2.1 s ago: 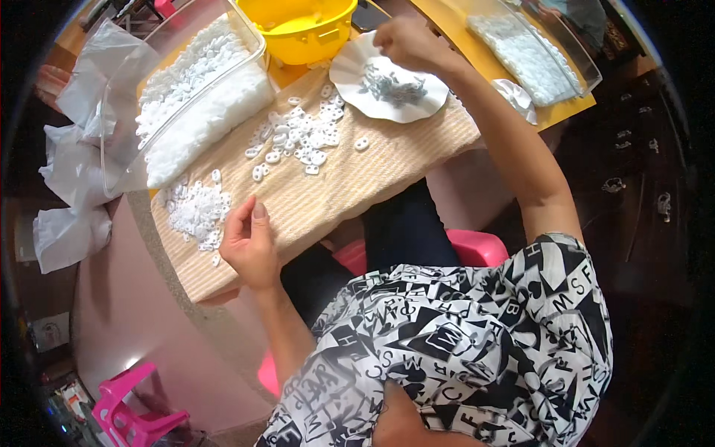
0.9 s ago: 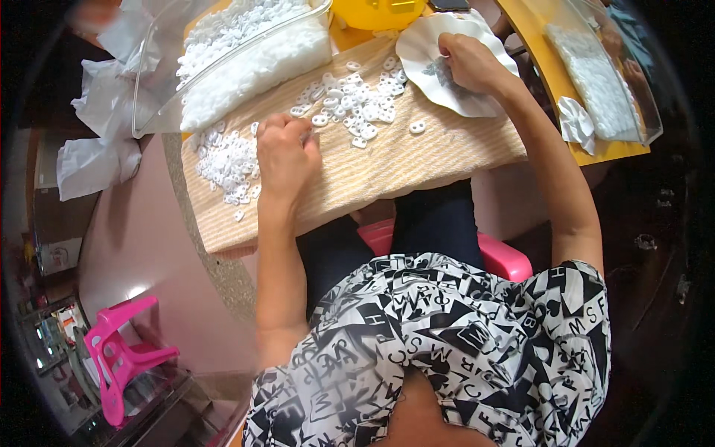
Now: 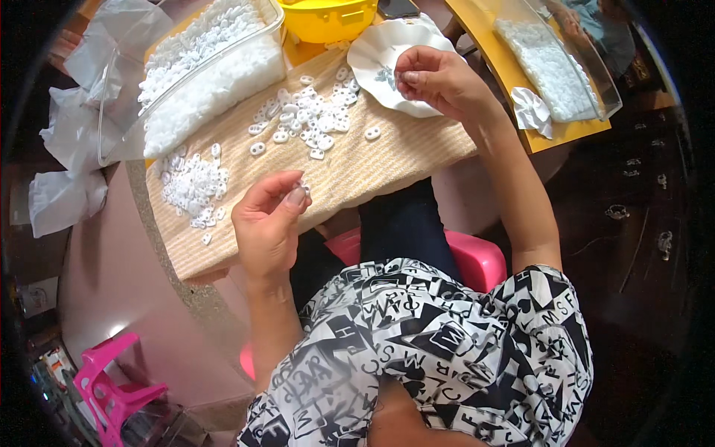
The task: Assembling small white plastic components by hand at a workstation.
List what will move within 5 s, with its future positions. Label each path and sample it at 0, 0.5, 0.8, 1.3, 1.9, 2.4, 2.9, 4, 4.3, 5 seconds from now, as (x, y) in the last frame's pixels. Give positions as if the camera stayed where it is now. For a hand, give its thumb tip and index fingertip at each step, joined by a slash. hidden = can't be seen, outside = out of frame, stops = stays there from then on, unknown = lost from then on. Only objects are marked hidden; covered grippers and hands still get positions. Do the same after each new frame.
white plastic cord-lock insert: (303, 189) (329, 198) (335, 206) (341, 209) (318, 191) (328, 195) (319, 192) (308, 191) (321, 196) (322, 198)
white oval cord-lock housing: (258, 149) (258, 149) (258, 149) (258, 149) (258, 149) (258, 149) (258, 149) (314, 168) (330, 190) (343, 180)
left hand: (300, 192)/(294, 170) (322, 205)/(318, 190) (327, 211)/(325, 195) (339, 212)/(335, 205) (315, 196)/(312, 186) (322, 201)/(321, 190) (314, 198)/(310, 190) (299, 195)/(300, 180) (314, 201)/(315, 186) (313, 203)/(314, 185)
right hand: (406, 75)/(400, 69) (351, 183)/(346, 184) (346, 196)/(343, 200) (350, 199)/(355, 202) (348, 183)/(337, 173) (340, 195)/(335, 190) (333, 194)/(325, 188) (326, 161)/(315, 155) (342, 186)/(332, 176) (354, 180)/(338, 169)

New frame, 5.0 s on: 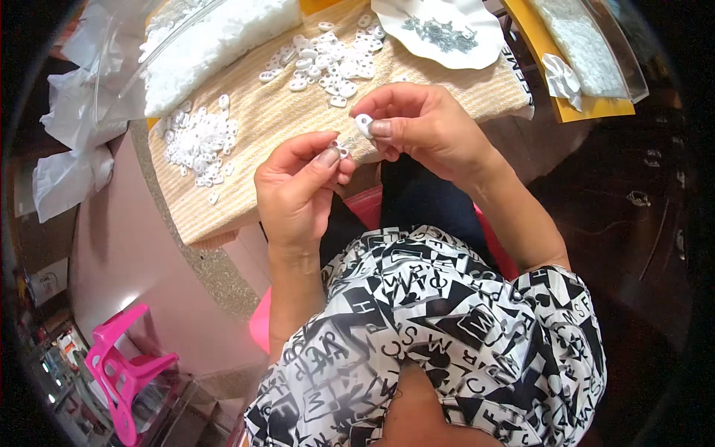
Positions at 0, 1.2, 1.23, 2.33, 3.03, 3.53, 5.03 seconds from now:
white plastic cord-lock insert: (338, 150) (350, 154) (351, 154) (358, 167) (357, 163) (356, 138) hidden
white oval cord-lock housing: (364, 125) (360, 141) (360, 141) (365, 158) (361, 157) (363, 130) hidden
left hand: (328, 154)/(330, 134) (338, 160)/(337, 143) (338, 160)/(337, 143) (365, 172)/(357, 147) (365, 165)/(354, 151) (360, 166)/(344, 121) (259, 120)/(252, 110)
right hand: (376, 128)/(358, 116) (369, 146)/(352, 128) (369, 147)/(352, 129) (369, 154)/(366, 152) (364, 157)/(364, 157) (373, 126)/(359, 122) (416, 1)/outside

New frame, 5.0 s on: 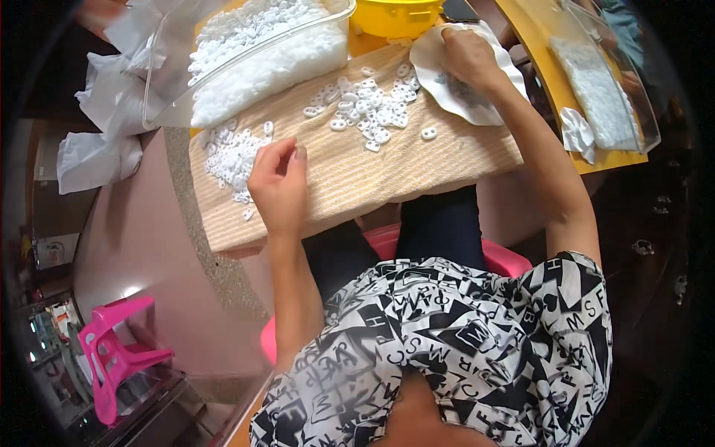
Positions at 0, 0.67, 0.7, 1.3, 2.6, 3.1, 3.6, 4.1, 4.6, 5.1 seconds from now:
white plastic cord-lock insert: hidden hidden hidden (374, 177) (382, 194) (385, 198) (381, 198) (334, 175) (298, 171) (362, 186)
white oval cord-lock housing: (338, 124) (338, 124) (338, 124) (338, 124) (338, 124) (338, 124) (338, 124) (338, 124) (362, 147) (387, 173)
left hand: (300, 151)/(295, 140) (313, 111)/(315, 105) (313, 113)/(314, 106) (378, 182)/(369, 168) (377, 199)/(377, 186) (381, 200)/(379, 191) (381, 200)/(380, 195) (330, 180)/(328, 171) (294, 176)/(290, 166) (355, 190)/(353, 178)
right hand: (448, 49)/(450, 46) (451, 113)/(448, 116) (446, 119)/(443, 122) (395, 180)/(387, 179) (397, 180)/(390, 186) (396, 187)/(390, 191) (389, 193)/(386, 196) (408, 151)/(399, 133) (347, 120)/(345, 118) (393, 166)/(385, 167)

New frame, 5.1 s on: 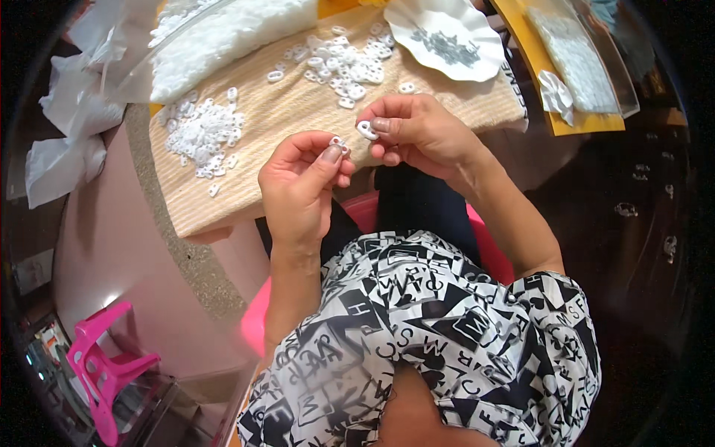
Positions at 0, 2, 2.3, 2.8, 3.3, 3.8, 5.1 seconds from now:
white plastic cord-lock insert: (338, 144) hidden (372, 161) (379, 168) (381, 177) (378, 164) hidden
white oval cord-lock housing: (366, 130) (388, 146) (382, 155) (385, 158) (387, 169) (384, 155) hidden
right hand: (373, 122)/(363, 125) (397, 146)/(383, 139) (391, 156)/(377, 148) (393, 155)/(384, 153) (392, 167)/(386, 164) (390, 151)/(377, 148) (457, 33)/(444, 24)

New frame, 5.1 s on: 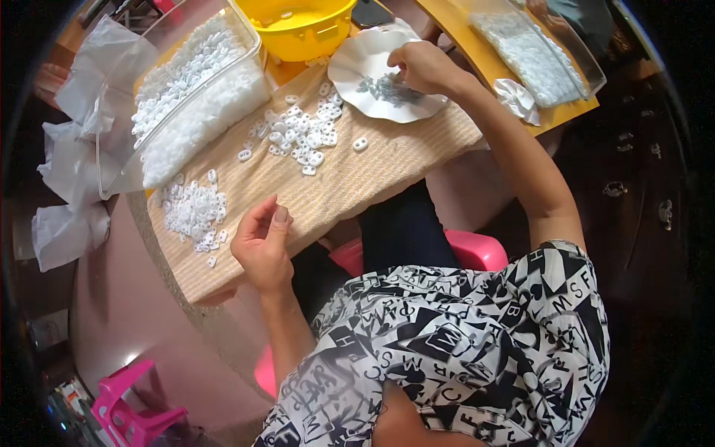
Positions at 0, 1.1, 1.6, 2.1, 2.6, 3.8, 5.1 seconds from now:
white plastic cord-lock insert: hidden (243, 160) (294, 191) (313, 209) (327, 218) (328, 214) (266, 212)
white oval cord-lock housing: (245, 154) (245, 154) (245, 154) (245, 154) (245, 154) (245, 154) (291, 168)
left hand: (281, 210)/(274, 198) (252, 151)/(252, 148) (291, 197)/(286, 186) (309, 215)/(309, 203) (324, 228)/(321, 214) (327, 223)/(325, 211) (266, 219)/(259, 204)
right hand: (403, 66)/(390, 60) (391, 64)/(393, 63) (396, 69)/(393, 67) (358, 133)/(350, 126) (341, 207)/(336, 196) (341, 201)/(334, 189) (291, 167)/(282, 166)

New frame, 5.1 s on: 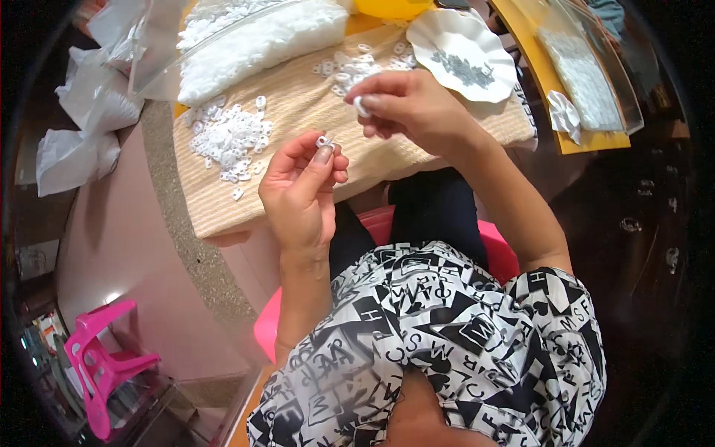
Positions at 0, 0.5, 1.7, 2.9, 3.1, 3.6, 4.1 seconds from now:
white plastic cord-lock insert: (325, 143) (389, 167) (398, 169) (411, 198) (411, 187) (399, 178) (397, 170)
white oval cord-lock housing: (362, 106) (411, 158) (403, 162) (410, 189) (412, 179) (406, 165) (411, 156)
left hand: (324, 151)/(318, 133) (387, 174)/(384, 155) (398, 176)/(394, 159) (415, 205)/(410, 176) (413, 199)/(407, 167) (399, 181)/(389, 159) (398, 180)/(390, 163)
right hand: (363, 104)/(351, 103) (423, 162)/(405, 149) (418, 167)/(401, 152) (423, 188)/(417, 179) (428, 177)/(421, 171) (420, 172)/(415, 159) (427, 158)/(416, 148)

